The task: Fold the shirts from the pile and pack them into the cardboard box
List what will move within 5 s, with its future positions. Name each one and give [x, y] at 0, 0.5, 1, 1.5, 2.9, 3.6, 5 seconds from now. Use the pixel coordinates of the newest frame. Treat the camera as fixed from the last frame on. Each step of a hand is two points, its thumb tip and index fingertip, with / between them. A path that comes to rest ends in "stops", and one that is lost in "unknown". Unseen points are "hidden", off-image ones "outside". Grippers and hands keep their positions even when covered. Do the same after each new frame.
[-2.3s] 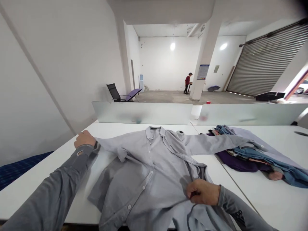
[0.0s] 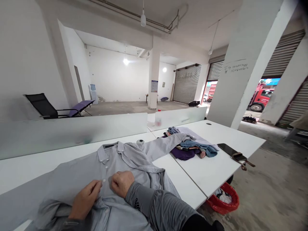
light gray button-up shirt: [106, 189] [106, 189] [106, 189] [106, 189] [106, 189] [106, 189] [103, 198]
left hand: [102, 182]/[101, 189] [98, 183]/[98, 188] [101, 181]/[99, 184] [100, 182]/[99, 185] [101, 182]/[100, 186] [101, 182]/[100, 186] [93, 177]/[98, 176]
right hand: [111, 182]/[115, 183] [114, 183]/[114, 181] [118, 181]/[112, 178] [120, 179]/[115, 179] [115, 185]/[114, 185] [111, 184]/[113, 184] [102, 153]/[106, 153]

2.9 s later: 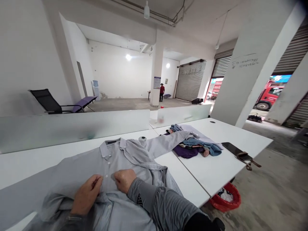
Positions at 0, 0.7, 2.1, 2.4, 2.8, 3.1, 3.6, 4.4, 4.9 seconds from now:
light gray button-up shirt: [108, 186] [108, 186] [105, 194] [109, 190] [108, 189] [101, 191] [102, 199] [99, 212] [85, 216]
left hand: [104, 178]/[103, 182] [104, 178]/[103, 182] [97, 173]/[101, 172] [100, 173]/[105, 172] [102, 175]/[105, 175] [94, 174]/[97, 175] [55, 201]/[51, 202] outside outside
right hand: [117, 181]/[117, 181] [114, 180]/[116, 180] [105, 149]/[109, 149] [107, 142]/[106, 142] [108, 138]/[108, 137] unknown

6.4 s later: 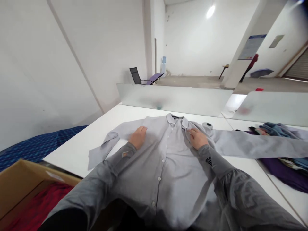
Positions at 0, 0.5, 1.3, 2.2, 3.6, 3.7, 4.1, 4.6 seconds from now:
light gray button-up shirt: [169, 164] [171, 160] [171, 160] [170, 157] [175, 160] [174, 160] [170, 171] [167, 170]
left hand: [145, 134]/[148, 130] [149, 120]/[150, 117] [160, 167]/[163, 156] [152, 213]/[160, 181] [168, 218]/[166, 190] [166, 224]/[165, 192] [161, 218]/[161, 197] [173, 213]/[170, 216]
right hand: [190, 134]/[186, 131] [186, 125]/[186, 122] [186, 127]/[186, 125] [170, 124]/[171, 118] [267, 222]/[273, 228] [267, 221]/[269, 218] [240, 208]/[234, 195] outside/[162, 225]

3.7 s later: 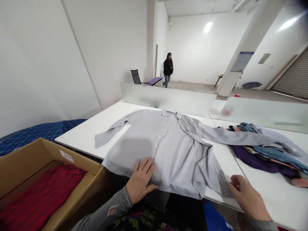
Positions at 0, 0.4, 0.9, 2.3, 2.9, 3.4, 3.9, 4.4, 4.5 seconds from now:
light gray button-up shirt: [166, 146] [162, 145] [159, 145] [161, 146] [164, 141] [164, 139] [164, 144] [162, 142] [162, 141]
left hand: [157, 185]/[157, 164] [153, 177]/[154, 166] [162, 169]/[160, 175] [156, 179]/[162, 174] [164, 188]/[168, 182] [165, 184]/[169, 184] unknown
right hand: [227, 183]/[229, 182] [203, 161]/[201, 156] [162, 185]/[154, 177] [198, 160]/[195, 159] [179, 122]/[178, 122] [177, 116]/[177, 117] [173, 118]/[172, 120] [170, 132]/[171, 133] [171, 130]/[171, 131]

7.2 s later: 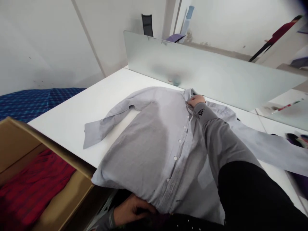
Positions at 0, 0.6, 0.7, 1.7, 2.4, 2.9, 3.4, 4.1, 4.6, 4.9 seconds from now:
light gray button-up shirt: [178, 144] [180, 147] [178, 149] [178, 161] [179, 163] [178, 159] [182, 152] [182, 152] [180, 149] [179, 147]
left hand: [154, 216]/[156, 219] outside outside [149, 208]/[158, 190] [162, 219]/[169, 190] outside/[177, 202] [150, 200]/[152, 175] [205, 143]/[208, 130] [205, 137]/[203, 125] [205, 136]/[201, 127]

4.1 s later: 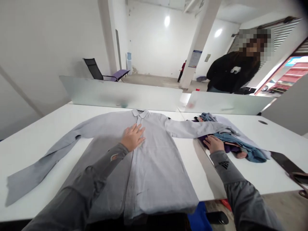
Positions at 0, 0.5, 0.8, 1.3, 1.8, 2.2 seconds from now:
light gray button-up shirt: [137, 154] [136, 153] [136, 152] [135, 151] [135, 149] [137, 145]
left hand: [144, 138]/[144, 129] [148, 135]/[146, 128] [148, 134]/[145, 129] [146, 133]/[140, 133] [118, 132]/[115, 126] [115, 131]/[112, 125]

